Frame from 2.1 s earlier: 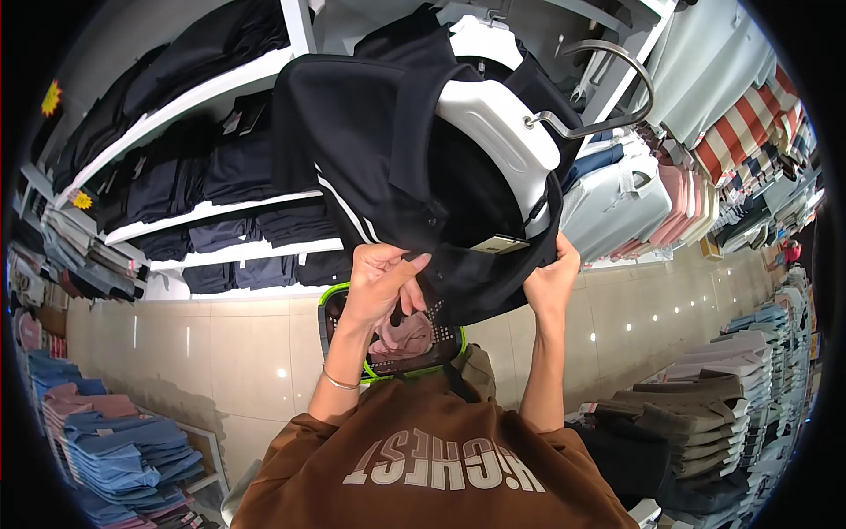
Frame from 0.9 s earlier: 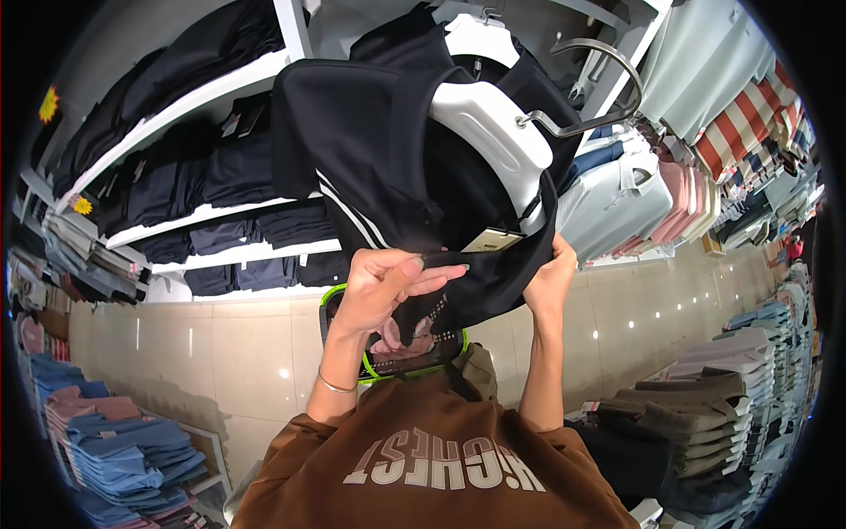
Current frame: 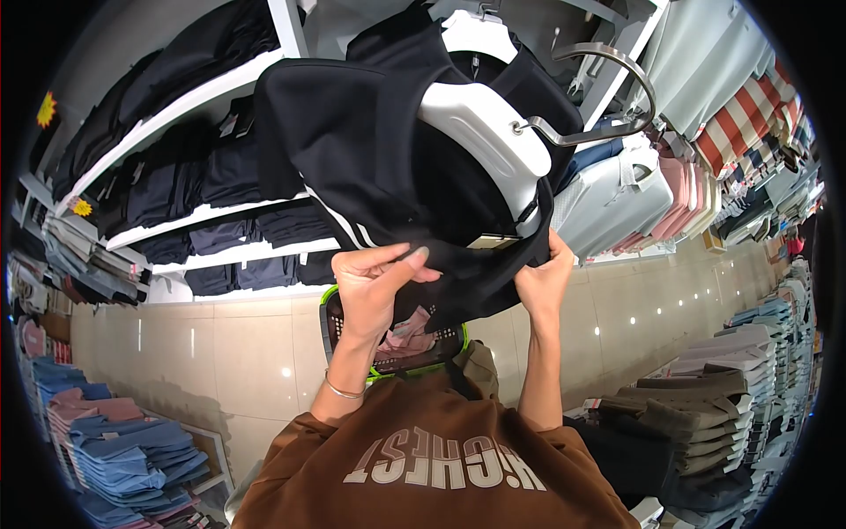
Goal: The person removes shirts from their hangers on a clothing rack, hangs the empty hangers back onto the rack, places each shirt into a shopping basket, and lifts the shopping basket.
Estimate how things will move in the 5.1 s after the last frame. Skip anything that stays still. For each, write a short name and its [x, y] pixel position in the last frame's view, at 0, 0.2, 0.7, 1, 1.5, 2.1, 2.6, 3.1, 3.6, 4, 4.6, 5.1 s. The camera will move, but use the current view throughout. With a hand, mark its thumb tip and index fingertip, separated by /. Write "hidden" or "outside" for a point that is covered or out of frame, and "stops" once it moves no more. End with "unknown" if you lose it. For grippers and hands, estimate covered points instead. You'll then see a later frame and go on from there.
black polo shirt with white stripes: [397, 192] [399, 191] [393, 193] [392, 192] [394, 191] [403, 200] [402, 231] [409, 232] [409, 251] [427, 272] [395, 281] [419, 289]
white plastic hanger: [506, 135] [509, 135] [496, 135] [502, 133] [503, 134] [481, 148] [461, 169] [499, 163] [508, 208] [527, 255] [518, 294] [509, 259]
left hand: [411, 256]/[414, 244] [405, 244]/[409, 231] [406, 238]/[410, 238] [410, 247]/[410, 245] [410, 246]/[399, 250] [399, 230]/[379, 221] [372, 208]/[352, 182] [360, 209]/[366, 195] [310, 212]/[290, 190] [326, 206]/[336, 204] [273, 197]/[277, 225] [339, 202]/[341, 215]
right hand: [510, 245]/[519, 228] [512, 245]/[521, 228] [510, 243]/[517, 228] [507, 243]/[514, 225] [509, 246]/[514, 231] [512, 252]/[519, 239] [507, 270]/[508, 256] [520, 279]/[517, 264] [531, 308]/[523, 288] [524, 299]/[530, 260] [522, 318]/[524, 294] [516, 290]/[520, 268]

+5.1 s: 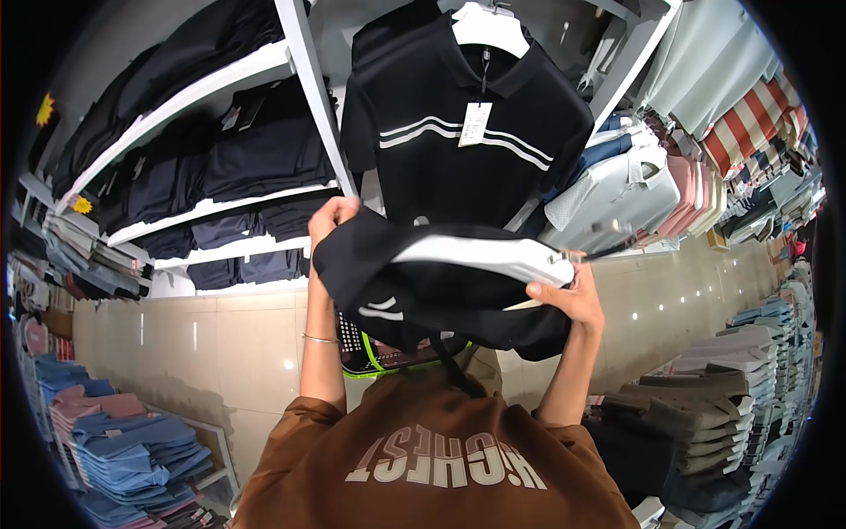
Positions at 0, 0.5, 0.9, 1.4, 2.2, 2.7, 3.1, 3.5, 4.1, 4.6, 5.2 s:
black polo shirt with white stripes: [430, 288] [450, 274] [469, 302] [474, 304] [447, 307] [416, 290] [419, 312] stops
white plastic hanger: [522, 259] [538, 243] [549, 259] [537, 217] [401, 273] [242, 269] [282, 261] [411, 237] [499, 92] [495, 29] [487, 41]
left hand: [347, 198]/[349, 211] [370, 241]/[359, 190] [346, 260]/[369, 239] [426, 283]/[438, 253] [361, 282]/[366, 268] [243, 293]/[236, 283] [285, 282]/[275, 268] [393, 255]/[392, 243] [408, 137]/[389, 123] [402, 68]/[389, 58] [406, 84]/[389, 79]
right hand: [529, 291]/[533, 269] [542, 271]/[543, 258] [563, 282]/[565, 267] [547, 250]/[551, 233] [472, 288]/[452, 270] [451, 278]/[435, 268] [464, 259]/[462, 245] [512, 274]/[516, 245] [588, 163]/[586, 150] [592, 109]/[591, 100] [572, 110]/[581, 111]

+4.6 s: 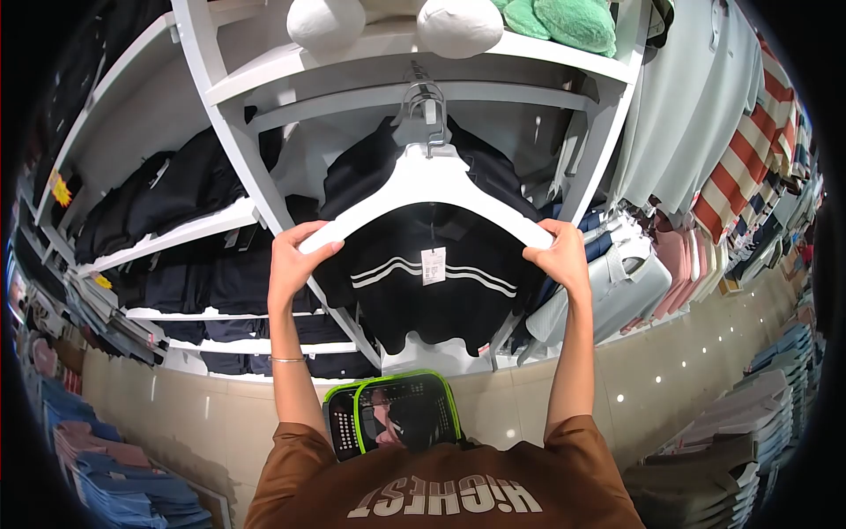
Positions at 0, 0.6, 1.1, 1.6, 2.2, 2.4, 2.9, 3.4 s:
left hand: [338, 245]/[330, 231] [350, 251]/[339, 243] [342, 263]/[332, 253] [387, 397]/[389, 410] [400, 486]/[403, 486] [415, 476]/[418, 475] [421, 461]/[424, 467] [414, 469]/[415, 471]
right hand: [533, 251]/[536, 237] [520, 247]/[534, 241] [541, 245]/[543, 244] [500, 342]/[500, 341] [455, 423]/[461, 419] [439, 430]/[455, 422] [437, 426]/[442, 429] [419, 435]/[421, 441]

